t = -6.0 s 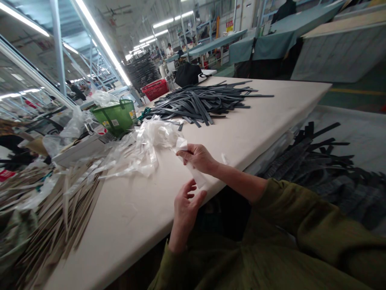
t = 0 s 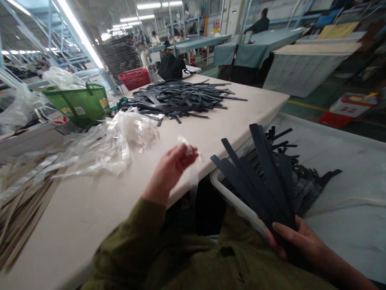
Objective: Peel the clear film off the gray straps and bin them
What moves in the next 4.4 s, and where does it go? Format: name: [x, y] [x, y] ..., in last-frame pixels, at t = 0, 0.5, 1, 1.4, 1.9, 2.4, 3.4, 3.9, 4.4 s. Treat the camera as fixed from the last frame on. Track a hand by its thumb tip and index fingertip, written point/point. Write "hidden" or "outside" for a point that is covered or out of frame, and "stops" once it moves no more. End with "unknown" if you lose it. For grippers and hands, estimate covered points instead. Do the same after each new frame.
bunch of dark gray straps: [279, 213] [269, 212] [264, 215] [260, 215] [252, 215] [239, 203] [269, 229] [265, 230] [261, 232]
clear plastic film sleeve: [193, 169] [149, 101] [164, 149] [163, 150] [163, 152] [170, 150] [191, 154] [201, 159] [199, 168]
single dark gray strap: hidden hidden [228, 198] [221, 201] [217, 202] [213, 193] [225, 199] [232, 205] [228, 204]
left hand: [191, 154]/[194, 162] [170, 110]/[169, 118] [184, 165]/[187, 168] [184, 169]/[189, 171] [182, 170]/[187, 172] [201, 179]/[202, 183] [232, 200]/[232, 207] [251, 220]/[247, 227] [248, 223]/[247, 224]
right hand: [269, 224]/[275, 247] [261, 223]/[253, 227] [252, 220]/[256, 234] [245, 224]/[252, 234] [242, 224]/[248, 232] [231, 211]/[232, 214] [256, 233]/[254, 231] unknown

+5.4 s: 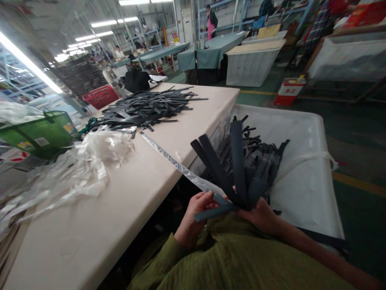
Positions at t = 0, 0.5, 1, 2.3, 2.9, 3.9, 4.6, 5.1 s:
bunch of dark gray straps: [246, 201] [264, 191] [277, 182] outside [320, 138] [204, 182] [211, 174] [216, 169]
clear plastic film sleeve: [181, 168] [191, 179] [199, 230] [255, 173] hidden hidden hidden hidden
single dark gray strap: [202, 185] [199, 187] [199, 230] [255, 173] hidden hidden hidden hidden
clear plastic film sleeve: hidden hidden hidden hidden hidden hidden [95, 187] [105, 175]
left hand: [214, 191]/[214, 197] [192, 172]/[193, 174] [196, 168]/[199, 169] [216, 199]/[213, 188] [202, 201]/[199, 192] [186, 181]/[188, 180] [99, 182]/[100, 190] [95, 172]/[99, 168]
right hand: [231, 208]/[226, 202] [245, 196]/[243, 199] [258, 175]/[246, 177] [339, 117]/[333, 122] [294, 135]/[280, 143] [201, 189]/[208, 199] unknown

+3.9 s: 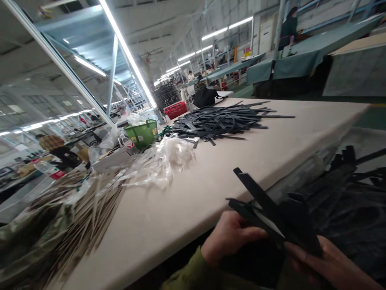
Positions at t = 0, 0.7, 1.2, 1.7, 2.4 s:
bunch of dark gray straps: [293, 238] [307, 232] [318, 228] [260, 197] [261, 184]
clear plastic film sleeve: hidden [163, 182] [174, 176] [214, 214] [196, 219]
left hand: [263, 223]/[263, 222] [166, 180]/[165, 186] [170, 172]/[171, 169] [207, 173]/[201, 160] [222, 202]/[225, 204]

